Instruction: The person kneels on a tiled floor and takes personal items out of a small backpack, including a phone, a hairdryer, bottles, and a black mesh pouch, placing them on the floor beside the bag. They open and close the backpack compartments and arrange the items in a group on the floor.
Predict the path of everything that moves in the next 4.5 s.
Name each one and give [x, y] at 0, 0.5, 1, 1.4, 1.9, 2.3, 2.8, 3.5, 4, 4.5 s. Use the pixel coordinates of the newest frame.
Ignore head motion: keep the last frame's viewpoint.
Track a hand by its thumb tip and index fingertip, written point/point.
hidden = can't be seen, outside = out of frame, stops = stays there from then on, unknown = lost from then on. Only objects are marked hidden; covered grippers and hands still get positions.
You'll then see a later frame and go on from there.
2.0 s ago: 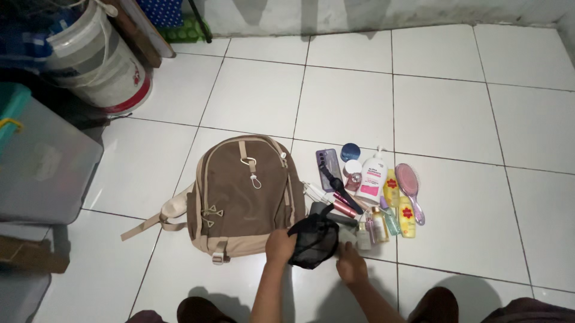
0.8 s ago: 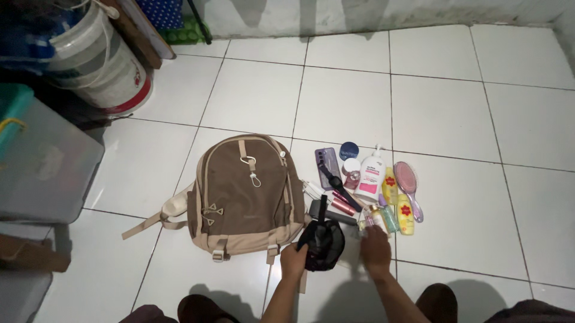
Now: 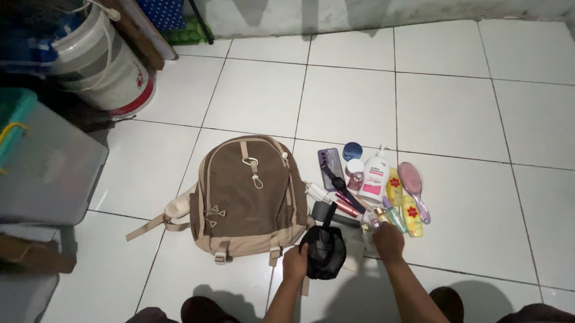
small clear purple bottle: [374, 223] [320, 251] [328, 244] stops
amber bottle with gold cap and white label: [383, 217] [383, 217] [383, 217] [381, 221] [366, 219] [333, 262] [319, 253] [321, 246] stops
green bottle with lilac cap: [394, 216] [394, 216] [394, 216] [394, 216] [394, 216] [394, 216] [394, 216] [394, 216] [394, 216] [383, 224]
left hand: [305, 242]/[303, 251] [309, 242]/[308, 249] [309, 241]/[308, 246] [320, 256]/[311, 252] [316, 248]/[314, 249] [314, 248]/[312, 251] [312, 246]/[311, 251] [303, 236]/[298, 238] [306, 232]/[301, 237] [310, 235]/[304, 237]
right hand: [376, 221]/[379, 224] [318, 250]/[324, 248] [325, 247]/[324, 234] [385, 223]/[388, 218] [364, 229]/[363, 221] [339, 282]/[331, 273] [323, 264]/[324, 258] [344, 231]/[352, 227] [363, 216]/[370, 217] [380, 233]/[385, 221]

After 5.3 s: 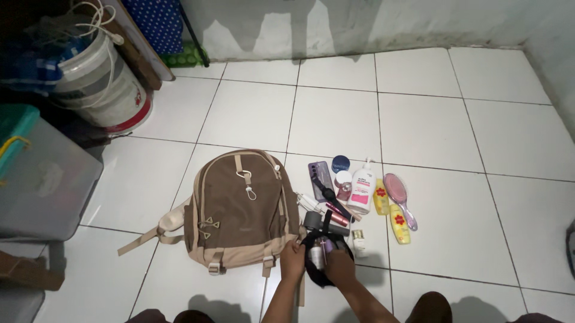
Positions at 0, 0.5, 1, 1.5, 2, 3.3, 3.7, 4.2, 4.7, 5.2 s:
slim beige cosmetic tube: [353, 213] [353, 213] [353, 213] [347, 211] [352, 211] [318, 252] [318, 252] [318, 252] hidden hidden
metallic rose-pink tube: [338, 218] [338, 218] [338, 218] [338, 218] [338, 218] [338, 218] [334, 219] [338, 214] [322, 246] [319, 243]
right hand: [325, 254]/[328, 253] [335, 239]/[335, 237] [349, 213]/[348, 211] [353, 218]/[354, 217] [356, 218]/[358, 214] [341, 223]/[341, 225] [336, 219]/[339, 216] [338, 223]/[344, 222] [324, 258]/[330, 260] [316, 252]/[322, 253]

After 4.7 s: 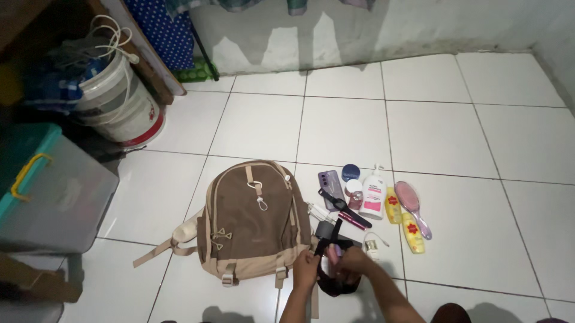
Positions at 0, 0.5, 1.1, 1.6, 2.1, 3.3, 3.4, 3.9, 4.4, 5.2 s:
small white bottle with gold cap: [372, 250] [372, 250] [375, 250] [347, 249] [343, 261] stops
slim magenta cosmetic tube: [351, 222] [351, 222] [351, 222] [351, 222] [351, 222] [350, 218] [353, 214] [327, 254] [323, 257] [323, 257]
right hand: [335, 267]/[341, 270] [327, 261]/[333, 262] [366, 250]/[380, 246] [341, 253]/[352, 250] [342, 243]/[353, 241] [355, 226]/[358, 222] [355, 226]/[360, 226] [327, 265]/[338, 261] [335, 237]/[335, 242] [367, 229]/[372, 222]

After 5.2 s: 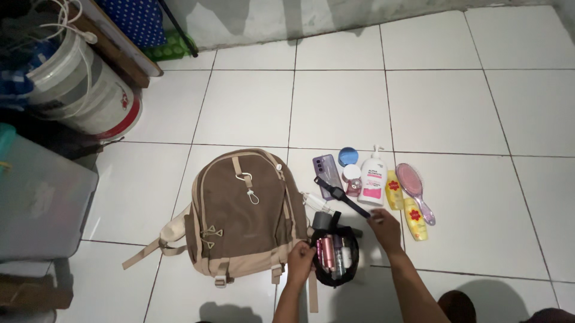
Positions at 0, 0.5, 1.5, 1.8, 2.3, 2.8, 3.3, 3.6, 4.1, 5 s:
pink glass perfume bottle: [353, 187] [354, 185] [334, 258] [333, 262] [334, 266] [344, 261] [333, 259] [333, 266] [338, 267] [338, 267]
left hand: [315, 248]/[312, 252] [316, 247]/[311, 251] [328, 265]/[317, 262] [325, 262]/[319, 260] [323, 260]/[316, 259] [321, 260]/[316, 258] [320, 260]/[316, 259] [321, 259]/[315, 258] [321, 254]/[315, 256] [325, 254]/[317, 263]
right hand: [367, 219]/[372, 211] [352, 184]/[358, 169] [333, 270]/[332, 259] [329, 274]/[329, 257] [328, 279]/[329, 254] [343, 251]/[331, 250] [324, 272]/[326, 265] [328, 266]/[332, 261] [351, 254]/[361, 255] [363, 217]/[366, 222]

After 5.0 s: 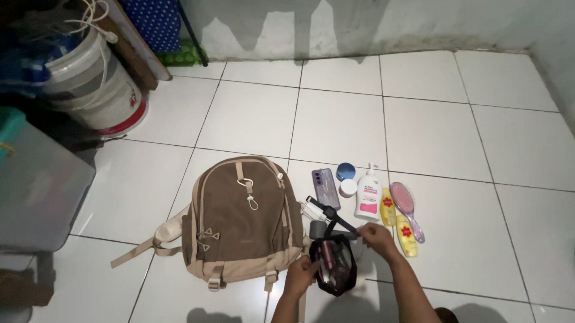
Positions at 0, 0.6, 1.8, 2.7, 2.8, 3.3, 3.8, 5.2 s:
small white-lidded jar: [348, 188] [344, 190] [334, 253] [334, 250] [333, 249] [338, 252] hidden hidden
round blue cream jar: [346, 172] [346, 172] [346, 172] [346, 172] [346, 172] [346, 172] [346, 172] [346, 235]
left hand: [319, 263]/[310, 272] [317, 256]/[313, 261] [320, 250]/[317, 256] [323, 251]/[321, 257] [323, 250]/[320, 256] [325, 252]/[323, 256] [326, 253]/[322, 259] [324, 235]/[320, 238]
right hand: [357, 229]/[360, 235] [340, 199]/[338, 187] [336, 258]/[334, 244] [329, 252]/[337, 245] [331, 252]/[339, 246] [345, 255]/[350, 253] [345, 253]/[351, 259] [359, 221]/[342, 222]

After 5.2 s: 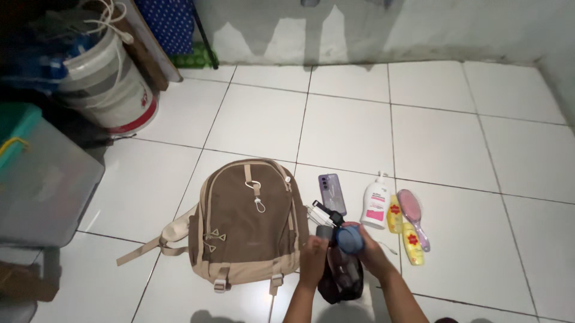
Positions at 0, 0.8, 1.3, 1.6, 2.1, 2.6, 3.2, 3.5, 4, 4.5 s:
round blue cream jar: [349, 239] [349, 253] [348, 250] [350, 252] [348, 256] [349, 254] [349, 252] [340, 264] [339, 260] [344, 268]
left hand: [326, 239]/[323, 242] [336, 237]/[346, 238] [331, 236]/[345, 234] [333, 238]/[350, 239] [331, 239]/[357, 253] [334, 238]/[351, 245] [335, 243]/[340, 244] [334, 266]/[321, 262] [331, 267]/[326, 272] [339, 269]/[323, 261]
right hand: [362, 226]/[345, 226] [352, 251]/[350, 235] [347, 258]/[354, 237] [349, 256]/[356, 236] [387, 230]/[359, 235] [352, 253]/[355, 239] [350, 247]/[348, 241] [337, 254]/[341, 251] [331, 261]/[344, 253] [355, 266]/[364, 265]

